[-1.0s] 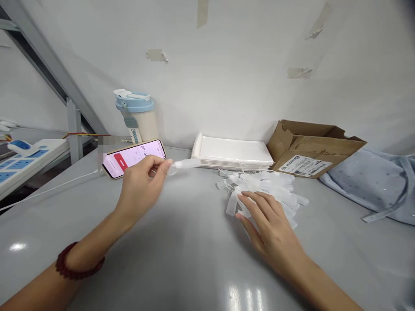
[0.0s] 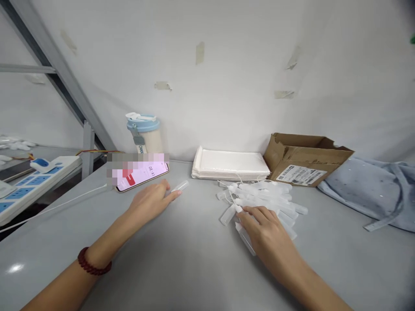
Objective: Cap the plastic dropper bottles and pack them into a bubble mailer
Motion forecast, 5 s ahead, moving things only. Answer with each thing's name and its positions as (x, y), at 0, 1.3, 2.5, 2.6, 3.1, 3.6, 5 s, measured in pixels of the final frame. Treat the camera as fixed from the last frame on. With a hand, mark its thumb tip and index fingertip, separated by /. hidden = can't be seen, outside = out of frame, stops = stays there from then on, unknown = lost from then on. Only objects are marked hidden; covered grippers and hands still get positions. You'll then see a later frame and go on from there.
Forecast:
translucent plastic dropper bottle: (246, 238) (232, 232) (231, 235) (231, 235) hidden hidden (193, 192)
left hand: (179, 190)/(168, 193) (212, 226)/(219, 229) (213, 226)/(219, 231) (213, 227)/(219, 232) (211, 235)/(216, 241) (212, 241)/(213, 253) (183, 200)/(175, 210)
right hand: (249, 221)/(238, 217) (240, 237)/(227, 226) (240, 244)/(225, 229) (240, 245)/(225, 231) (254, 252)/(224, 235) (250, 254)/(222, 240) (292, 285)/(257, 255)

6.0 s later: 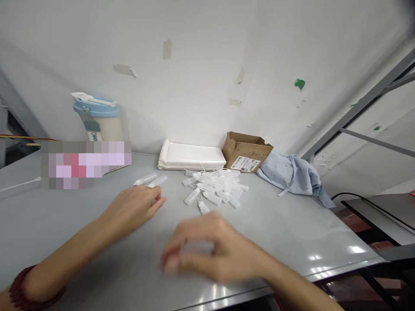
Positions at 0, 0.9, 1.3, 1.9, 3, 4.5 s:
translucent plastic dropper bottle: (204, 209) (204, 216) (209, 206) (206, 210) (204, 216) (205, 220)
left hand: (163, 196)/(154, 206) (179, 217)/(181, 210) (184, 215)/(183, 225) (182, 211)/(175, 231) (183, 220)/(174, 238) (184, 221)/(185, 230)

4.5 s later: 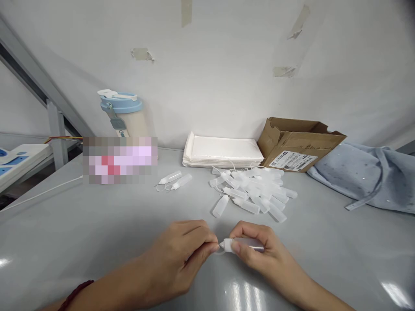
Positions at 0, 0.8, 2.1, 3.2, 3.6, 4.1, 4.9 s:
translucent plastic dropper bottle: (241, 246) (242, 241) (194, 186) (183, 180) stops
translucent plastic dropper bottle: (246, 206) (246, 206) hidden (237, 209) (237, 208) (237, 215) (231, 221)
translucent plastic dropper bottle: (220, 206) (220, 206) (220, 206) (212, 214) (212, 220) stops
left hand: (212, 242)/(214, 254) (212, 238)/(218, 241) (181, 195)/(178, 205) (179, 190)/(163, 204) (199, 209)/(195, 217) (200, 211)/(209, 211) (205, 212)/(207, 224)
right hand: (228, 242)/(235, 255) (230, 237)/(235, 249) (240, 205)/(230, 195) (238, 210)/(232, 210) (239, 209)/(229, 204) (239, 217)/(228, 208) (235, 228)/(224, 216)

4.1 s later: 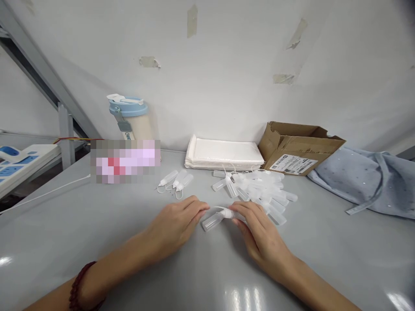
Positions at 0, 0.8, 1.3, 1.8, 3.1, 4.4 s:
translucent plastic dropper bottle: (237, 216) (231, 221) (231, 222) (231, 225) (234, 228) (230, 236)
left hand: (201, 211)/(210, 212) (206, 212)/(208, 224) (206, 212)/(208, 225) (206, 217)/(208, 230) (211, 218)/(208, 233) (210, 211)/(209, 231)
right hand: (239, 218)/(228, 209) (235, 229)/(224, 216) (236, 230)/(223, 218) (234, 232)/(221, 220) (233, 233)/(225, 223) (226, 240)/(221, 230)

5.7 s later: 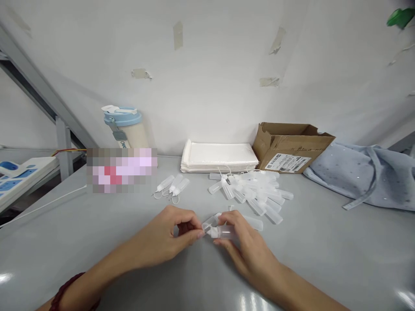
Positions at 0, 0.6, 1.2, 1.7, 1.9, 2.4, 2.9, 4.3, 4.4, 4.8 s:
translucent plastic dropper bottle: (224, 232) (193, 189) stops
translucent plastic dropper bottle: (209, 223) (210, 240) (212, 233) (223, 227) (224, 224) (223, 228) (223, 228) (220, 237) (221, 240) (220, 241)
left hand: (202, 229)/(198, 241) (181, 200)/(179, 209) (182, 207)/(178, 216) (196, 213)/(202, 210) (198, 213)/(201, 222) (200, 219)/(204, 230) (201, 222)/(204, 233) (203, 228)/(206, 236) (203, 232)/(206, 241) (205, 238)/(209, 238)
right hand: (221, 236)/(217, 221) (228, 238)/(204, 230) (220, 248)/(208, 251) (235, 239)/(219, 248) (235, 238)/(219, 244) (237, 240)/(220, 245) (237, 243)/(220, 247) (238, 250)/(218, 264) (239, 252)/(220, 268) (236, 253)/(221, 272)

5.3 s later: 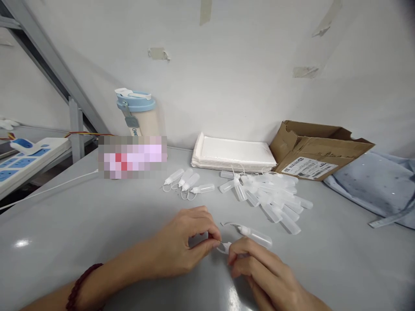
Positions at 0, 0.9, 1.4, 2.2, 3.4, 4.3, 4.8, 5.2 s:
translucent plastic dropper bottle: (204, 188) (199, 182) stops
translucent plastic dropper bottle: (233, 251) (205, 188) stops
translucent plastic dropper bottle: (256, 236) (256, 236) (253, 236) (251, 233) (248, 242) (249, 244) stops
left hand: (218, 238)/(219, 251) (189, 198)/(186, 207) (191, 197)/(187, 208) (215, 232)/(224, 222) (220, 230)/(217, 245) (221, 233)/(217, 248) (220, 236)/(216, 249) (221, 236)/(214, 250)
right hand: (251, 269)/(235, 285) (240, 229)/(244, 211) (239, 240)/(241, 219) (246, 233)/(238, 232) (241, 241)/(235, 241) (243, 244)/(236, 247) (242, 243)/(233, 242) (243, 247)/(233, 244)

